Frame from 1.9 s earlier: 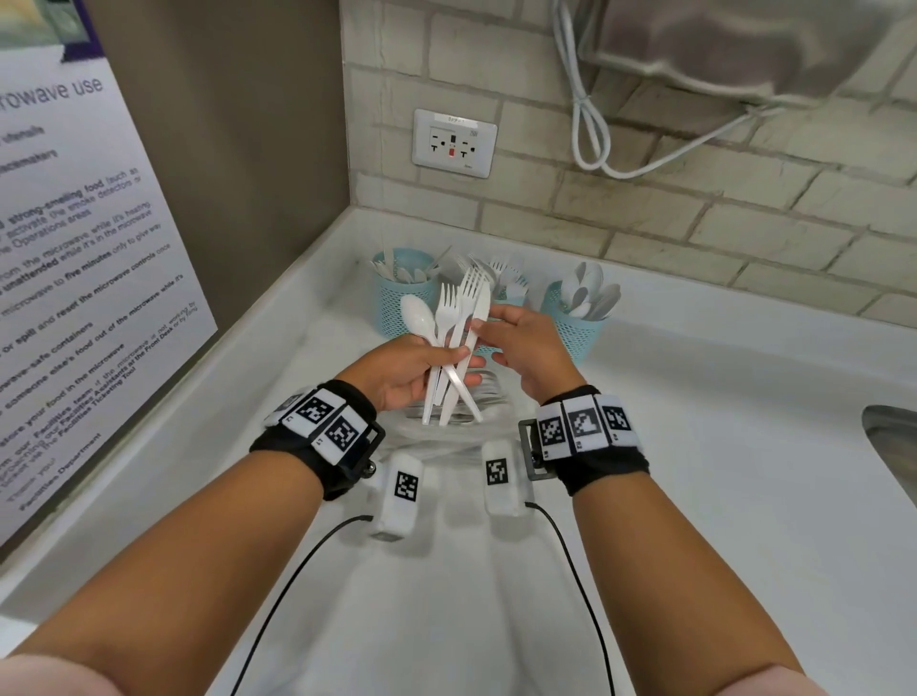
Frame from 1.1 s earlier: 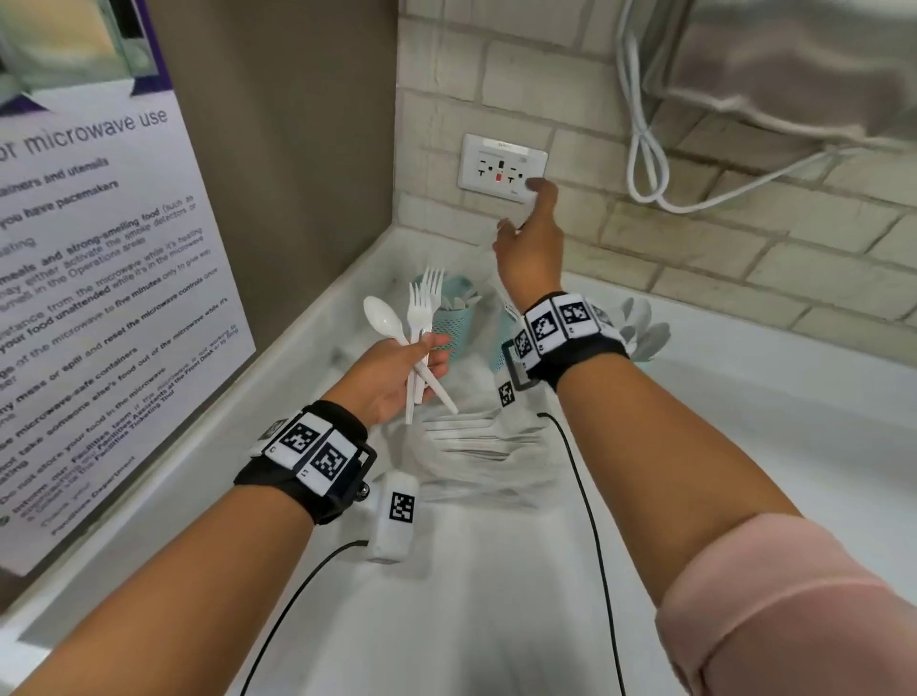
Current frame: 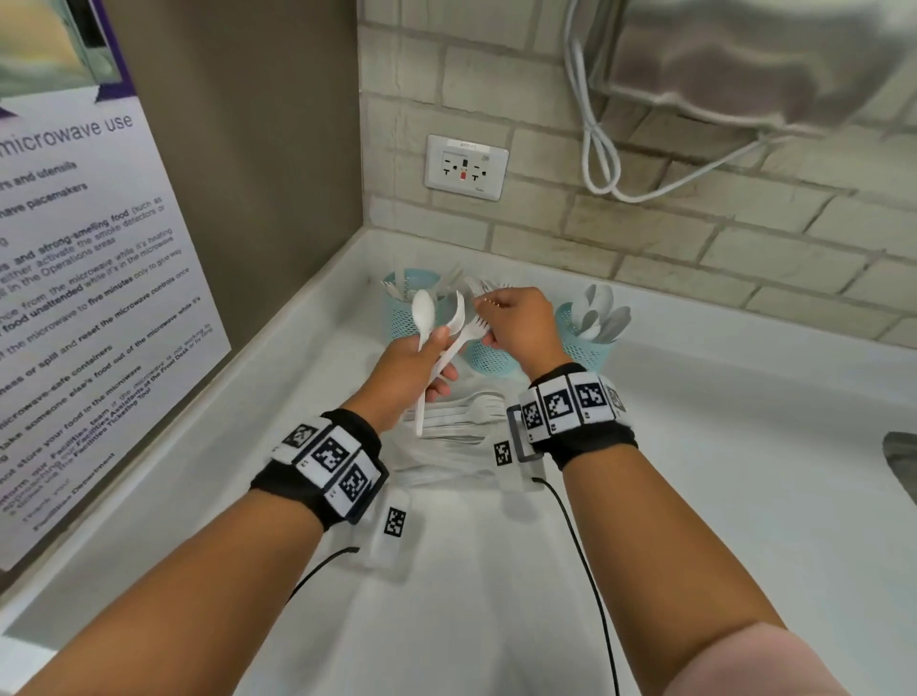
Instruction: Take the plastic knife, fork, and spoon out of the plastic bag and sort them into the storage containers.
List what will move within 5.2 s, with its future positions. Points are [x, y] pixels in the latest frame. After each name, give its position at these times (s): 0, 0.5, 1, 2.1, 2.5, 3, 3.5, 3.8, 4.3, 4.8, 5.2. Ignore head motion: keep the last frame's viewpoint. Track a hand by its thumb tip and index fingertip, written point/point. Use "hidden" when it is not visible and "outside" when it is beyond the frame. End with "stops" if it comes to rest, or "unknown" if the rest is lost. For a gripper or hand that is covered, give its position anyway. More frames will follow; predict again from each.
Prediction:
clear plastic cutlery bag: [456, 435] [456, 435] [456, 435] [456, 435] [481, 438] [483, 438] [479, 441] [477, 441] [469, 447] stops
pair of white plastic forks: [447, 353] [458, 370] [556, 266] hidden hidden hidden hidden hidden hidden hidden hidden
white plastic spoon: [421, 352] [441, 366] [449, 356] [541, 326] [599, 306] hidden hidden hidden hidden hidden hidden
left hand: [441, 322]/[460, 345] [466, 345]/[470, 361] [464, 332]/[481, 347] [482, 365]/[491, 372] [454, 429]/[459, 405] [462, 429]/[460, 403] [455, 425]/[454, 407] [451, 420]/[444, 414] [460, 426]/[449, 425] [481, 431]/[478, 422] [475, 443]/[463, 430]
right hand: [482, 300]/[472, 307] [474, 328]/[471, 336] [601, 238]/[591, 229] [600, 286]/[586, 286] [628, 277]/[617, 272] [584, 305]/[580, 288] [518, 426]/[513, 400] [535, 420]/[517, 400] stops

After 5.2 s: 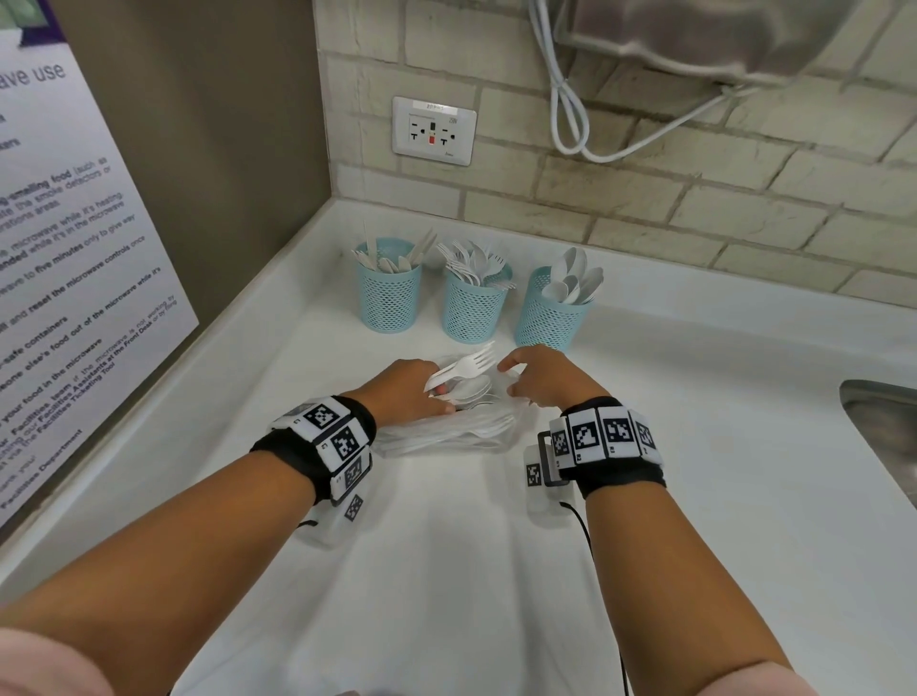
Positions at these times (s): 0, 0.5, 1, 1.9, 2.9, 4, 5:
white plastic spoon: [461, 390] [461, 374] [465, 343] [581, 257] hidden hidden hidden
pair of white plastic forks: [458, 369] [458, 349] [434, 319] [444, 340] [455, 339] [514, 239] hidden
left hand: [455, 407]/[442, 396] [457, 379]/[437, 386] [454, 316]/[472, 334] [448, 324]/[467, 327] [466, 332]/[481, 324] [446, 308]/[466, 316] [437, 302]/[450, 298]
right hand: [512, 389]/[499, 368] [510, 369]/[500, 352] [492, 279]/[474, 291] [651, 205]/[619, 220] [472, 268]/[486, 243] [550, 202]/[544, 193] [434, 254]/[437, 252]

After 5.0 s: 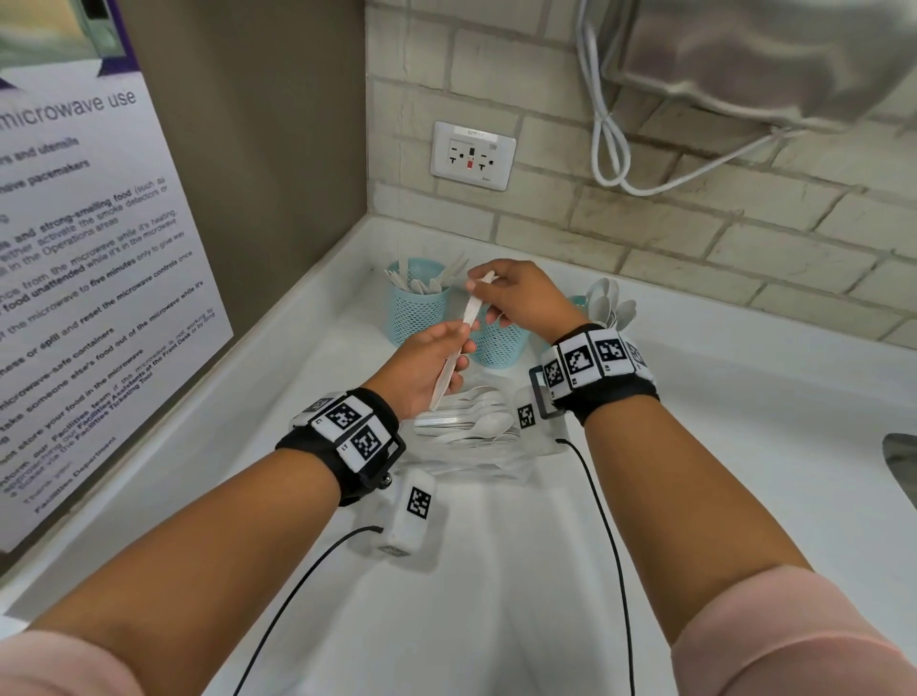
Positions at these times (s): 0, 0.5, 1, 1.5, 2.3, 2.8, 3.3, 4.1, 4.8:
white plastic knife: [461, 339] [488, 237] [424, 282] hidden hidden hidden hidden hidden hidden
white plastic knife: hidden hidden hidden hidden hidden hidden [474, 367] [488, 380] [472, 235]
pair of white plastic forks: hidden hidden hidden hidden hidden hidden [471, 337] [461, 370] [411, 351]
white plastic spoon: hidden hidden hidden hidden [469, 396] [470, 393] [458, 341] [445, 374] [396, 353]
left hand: [466, 327]/[480, 325] [471, 393]/[473, 392] [473, 436]/[459, 408] [470, 432]/[453, 417] [465, 417]/[453, 414] [468, 425]/[458, 423] [482, 350]/[483, 363] [480, 359]/[502, 367] [424, 334]/[445, 338]
right hand: [467, 280]/[469, 277] [554, 182]/[535, 185] [443, 269]/[431, 274] [508, 360]/[499, 365] [541, 417]/[508, 394] [541, 416]/[512, 394] [515, 340]/[501, 332] [493, 338]/[494, 322] [526, 212]/[507, 191]

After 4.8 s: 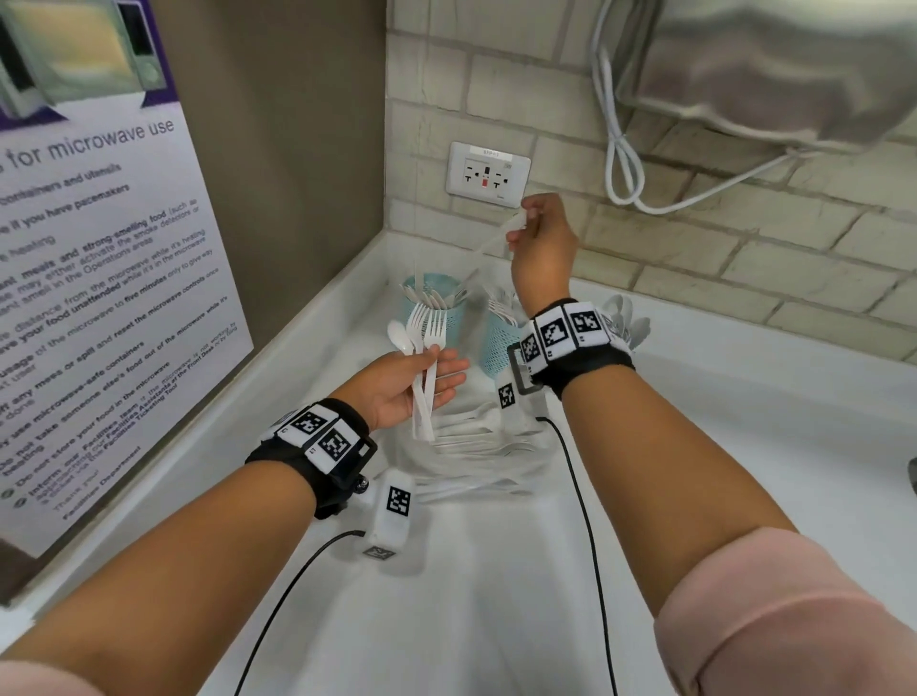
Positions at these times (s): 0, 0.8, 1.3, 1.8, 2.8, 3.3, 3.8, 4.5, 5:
clear plastic cutlery bag: [473, 451] [473, 451] [473, 451] [473, 451] [473, 451] [473, 451] [496, 453] [493, 451] [494, 461]
pair of white plastic forks: [426, 366] [438, 369] [467, 390] [507, 372] [526, 304] hidden hidden hidden hidden
white plastic spoon: [411, 367] [419, 377] [446, 393] [475, 402] [472, 390] [495, 388] [638, 298] [609, 306] hidden
left hand: [438, 349]/[459, 354] [453, 364]/[474, 357] [468, 356]/[504, 389] [503, 368]/[524, 384] [482, 362]/[500, 361] [512, 358]/[520, 361] [485, 434]/[489, 426] [480, 456]/[474, 431] [484, 458]/[476, 436]
right hand: [541, 231]/[522, 210] [489, 262]/[485, 266] [490, 359]/[497, 360] [531, 324]/[525, 326] [545, 283]/[543, 280] [518, 328]/[517, 339] [706, 260]/[688, 262] [604, 300]/[602, 288] [538, 444]/[520, 421]

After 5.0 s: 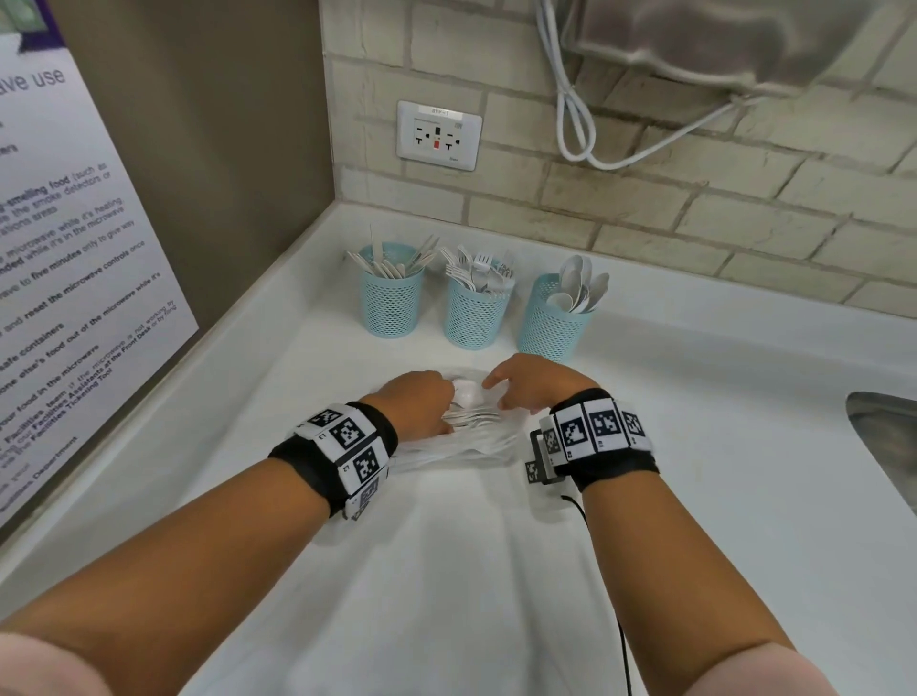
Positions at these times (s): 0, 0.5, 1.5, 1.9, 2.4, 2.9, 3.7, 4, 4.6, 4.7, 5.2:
bunch of white plastic spoons: hidden hidden [461, 329] [458, 330] [457, 349] [458, 353] [481, 353] [616, 241] [576, 274] hidden hidden
pair of white plastic knives: hidden hidden hidden [432, 372] [431, 382] [438, 368] [446, 354] [443, 357] [446, 362] stops
left hand: [451, 424]/[442, 403] [450, 411]/[434, 408] [461, 353]/[459, 359] [446, 309]/[477, 333] [455, 329]/[460, 343] [470, 342]/[469, 351] [469, 338]/[475, 345] [461, 332]/[469, 337] [451, 348]/[472, 346] [453, 347]/[473, 344] [460, 337]/[477, 337]
right hand: [504, 406]/[485, 385] [520, 395]/[493, 379] [478, 340]/[478, 337] [492, 289]/[486, 292] [494, 305]/[489, 301] [488, 314]/[486, 308] [506, 314]/[507, 307] [662, 215]/[647, 205] [567, 279]/[561, 276] [564, 272]/[561, 260] [474, 315]/[479, 292]

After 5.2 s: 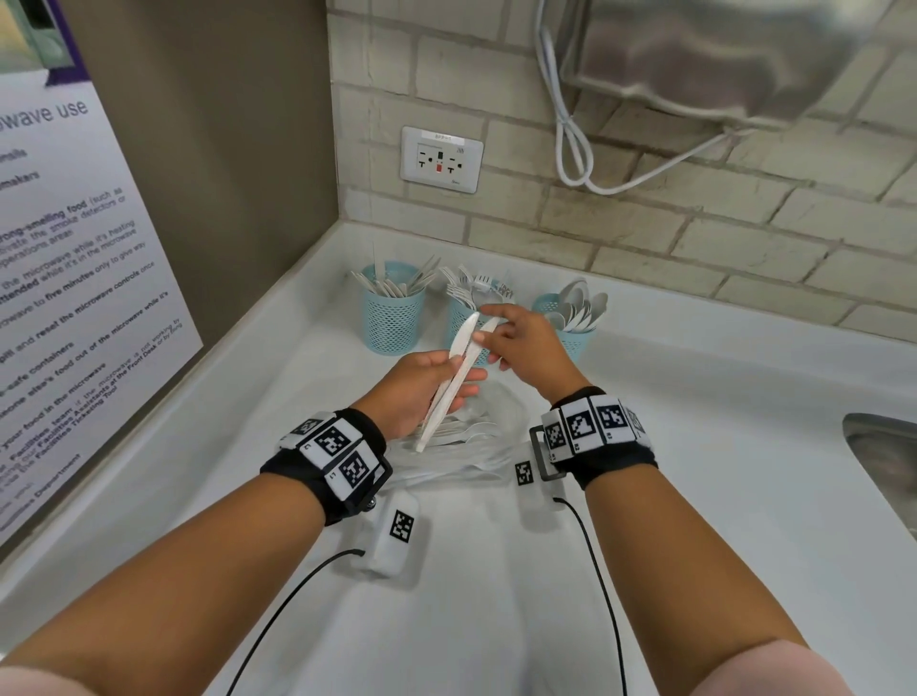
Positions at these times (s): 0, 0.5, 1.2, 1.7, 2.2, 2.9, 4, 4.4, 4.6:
clear plastic cutlery bag: [458, 439] [458, 439] [438, 439] [447, 441] [456, 443] stops
pair of white plastic knives: [451, 379] [463, 322] [399, 269] [418, 277] hidden hidden hidden hidden hidden
bunch of white plastic knives: hidden hidden hidden hidden hidden hidden [459, 397] [459, 371] [457, 362]
left hand: [460, 357]/[478, 357] [437, 340]/[466, 350] [418, 420]/[427, 403] [432, 431]/[431, 404] [444, 430]/[432, 398] [437, 416]/[429, 410] [445, 410]/[432, 413] [451, 382]/[447, 396] [464, 360]/[468, 365]
right hand: [474, 335]/[480, 312] [475, 288]/[477, 277] [416, 247]/[402, 251] [441, 248]/[420, 244] [488, 417]/[470, 385] [511, 382]/[506, 398] [514, 400]/[506, 397] [507, 389]/[503, 380] [499, 325]/[484, 326]

